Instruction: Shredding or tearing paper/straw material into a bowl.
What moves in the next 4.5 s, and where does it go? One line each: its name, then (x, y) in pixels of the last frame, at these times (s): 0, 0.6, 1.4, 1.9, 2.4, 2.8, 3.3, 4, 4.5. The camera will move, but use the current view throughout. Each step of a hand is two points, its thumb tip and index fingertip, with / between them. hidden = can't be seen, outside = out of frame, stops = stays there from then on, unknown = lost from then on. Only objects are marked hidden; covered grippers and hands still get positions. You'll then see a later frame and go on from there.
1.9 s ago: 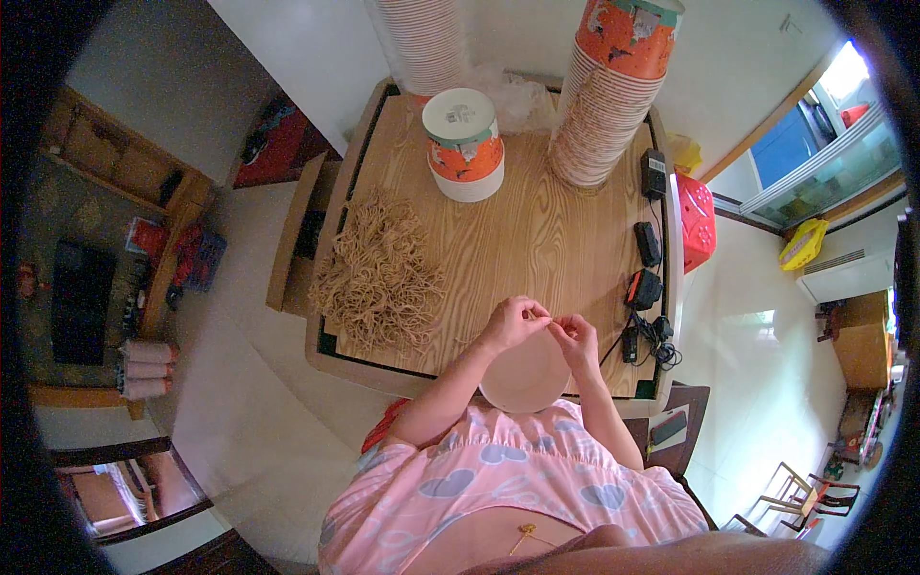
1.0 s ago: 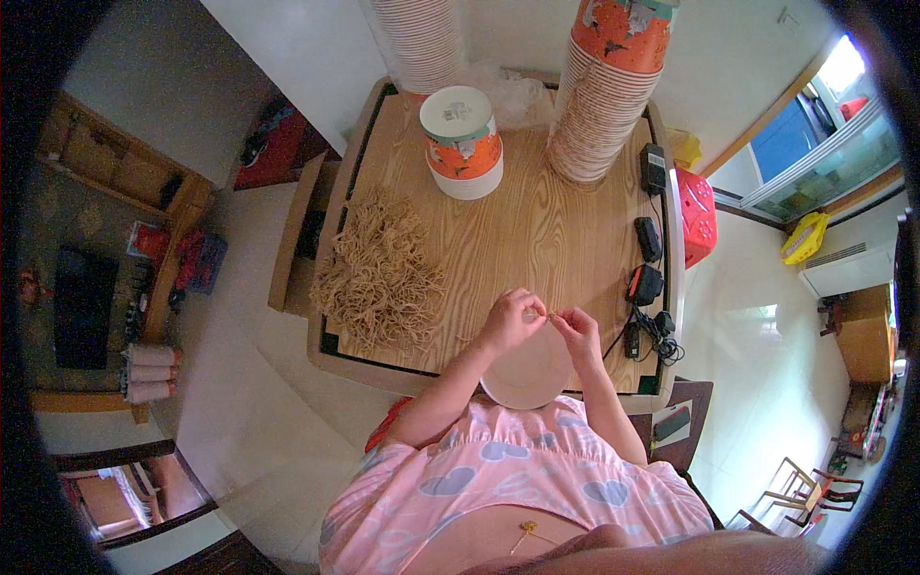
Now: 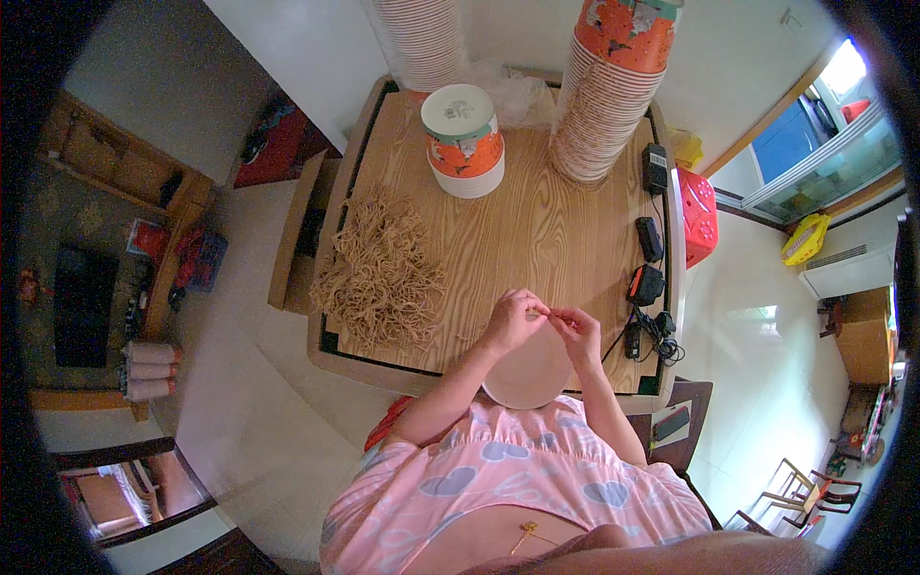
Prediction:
piece of tan paper twine: (549, 313) (550, 311) (550, 311) (549, 314) (548, 312) (549, 312) (551, 312) (546, 306) (533, 302)
left hand: (543, 317)/(543, 313) (543, 314)/(540, 311) (543, 313)/(538, 310) (543, 315)/(540, 310) (543, 314)/(540, 311) (544, 316)/(540, 311) (544, 317)/(543, 312) (541, 307)/(538, 303) (528, 300)/(525, 298)
right hand: (554, 319)/(553, 313) (555, 318)/(555, 316) (556, 320)/(560, 317) (553, 320)/(559, 320) (548, 321)/(550, 316) (550, 318)/(554, 318) (553, 315)/(556, 317) (547, 318)/(554, 314) (535, 311)/(542, 303)

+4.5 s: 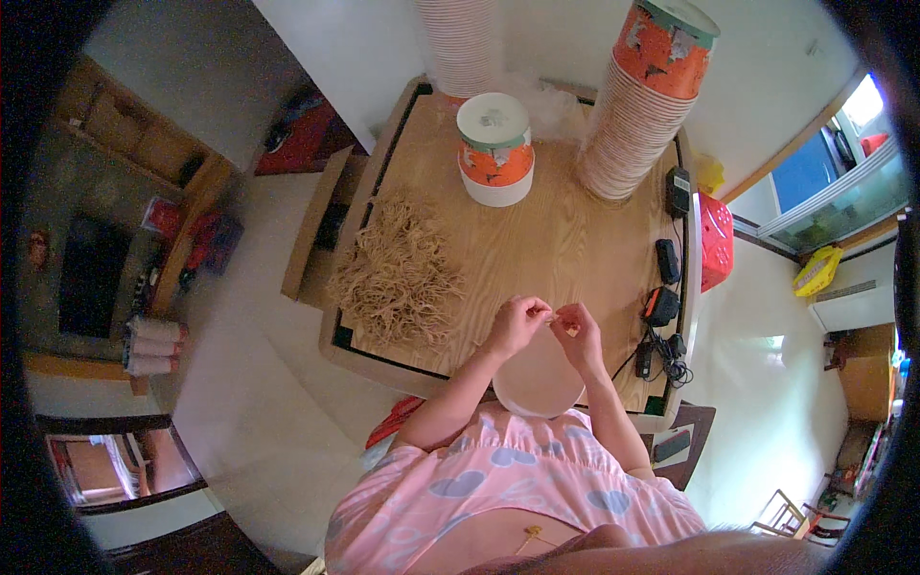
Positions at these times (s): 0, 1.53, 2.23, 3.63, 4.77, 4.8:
piece of tan paper twine: (552, 315) (557, 313) (558, 307) (555, 301) (555, 291) (555, 291)
left hand: (547, 313)/(544, 310) (551, 314)/(551, 308) (555, 305)/(552, 304) (549, 300)/(545, 297) (559, 287)/(556, 284) (558, 288)/(554, 284)
right hand: (552, 324)/(560, 316) (561, 319)/(562, 317) (562, 314)/(564, 315) (563, 305)/(565, 306) (565, 295)/(560, 300) (564, 295)/(559, 300)

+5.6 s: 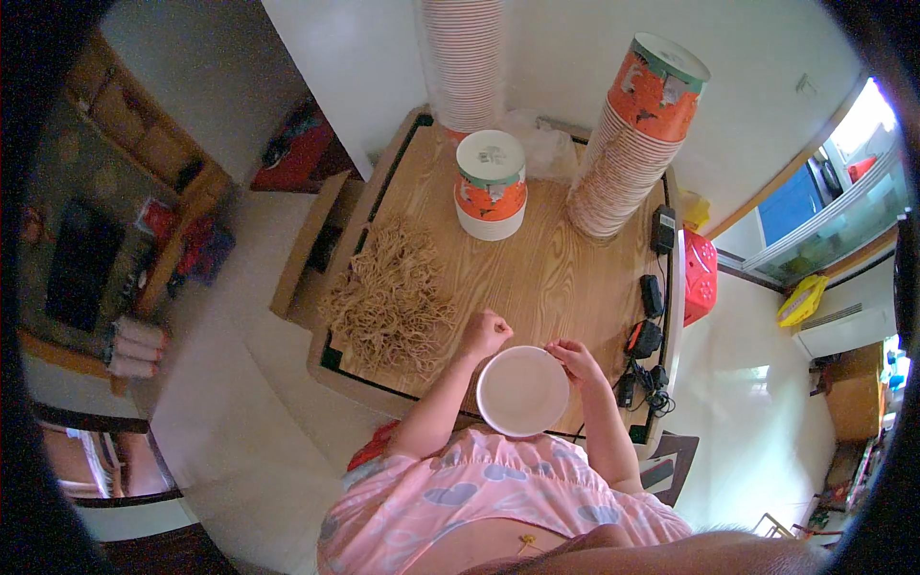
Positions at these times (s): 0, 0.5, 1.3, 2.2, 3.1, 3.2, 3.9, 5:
orange paper bowl with white interior: (523, 391) (517, 380) (523, 388) (527, 396) (528, 397) (528, 397) (533, 397) (526, 364)
piece of tan paper twine: (513, 332) (531, 352) (526, 371) (522, 373) (530, 381) (530, 381) (497, 338) (517, 334)
left hand: (507, 330)/(503, 329) (528, 354)/(530, 349) (522, 370)/(523, 365) (519, 367)/(518, 362) (528, 376)/(526, 370) (529, 376)/(528, 369) (534, 377)/(531, 371) (498, 361)/(487, 335)
right hand: (549, 345)/(545, 350) (539, 355)/(539, 356) (541, 388)/(540, 377) (539, 392)/(538, 381) (544, 394)/(545, 379) (544, 396)/(545, 381) (543, 392)/(547, 386) (557, 386)/(564, 370)

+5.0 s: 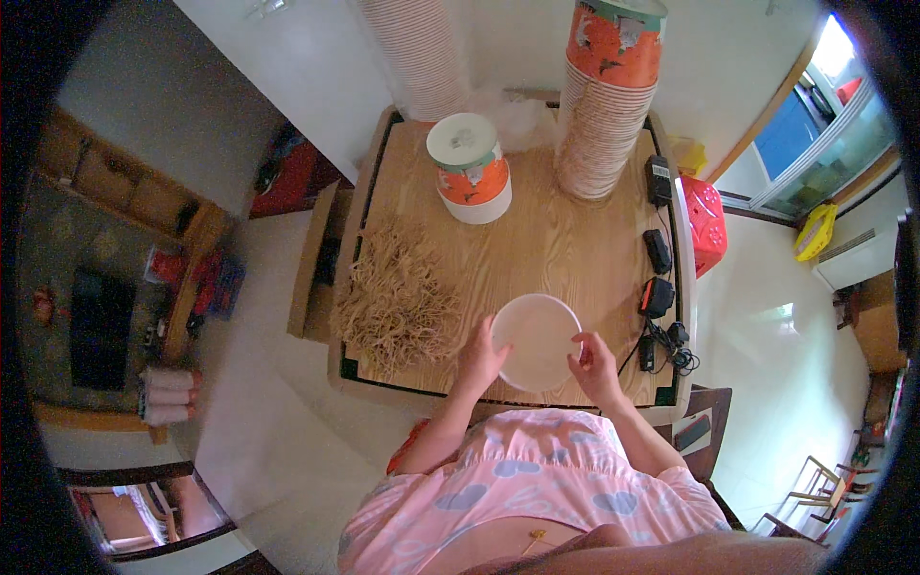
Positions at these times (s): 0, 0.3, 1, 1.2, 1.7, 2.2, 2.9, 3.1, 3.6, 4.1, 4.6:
orange paper bowl with white interior: (536, 342) (497, 377) (526, 349) stops
piece of tan paper twine: (524, 313) (529, 311) (596, 290) (601, 331) (545, 348) (542, 339) (536, 339) (533, 338) (538, 340) (542, 337) (536, 326)
left hand: (510, 343)/(494, 319) (470, 350)/(468, 342) (522, 307)/(521, 301) (594, 342)/(599, 307) (530, 367)/(524, 344) (546, 341)/(544, 341) (544, 341)/(539, 340) (544, 337)/(546, 340) (539, 334)/(541, 340) (546, 335)/(548, 338) (542, 331)/(539, 331)
right hand: (572, 359)/(576, 342) (572, 342)/(573, 334) (597, 301)/(601, 297) (603, 332)/(618, 319) (570, 330)/(574, 322) (560, 335)/(563, 335) (553, 327)/(558, 343) (549, 339)/(552, 331) (555, 341)/(555, 333) (556, 337)/(560, 332) (546, 321)/(550, 317)

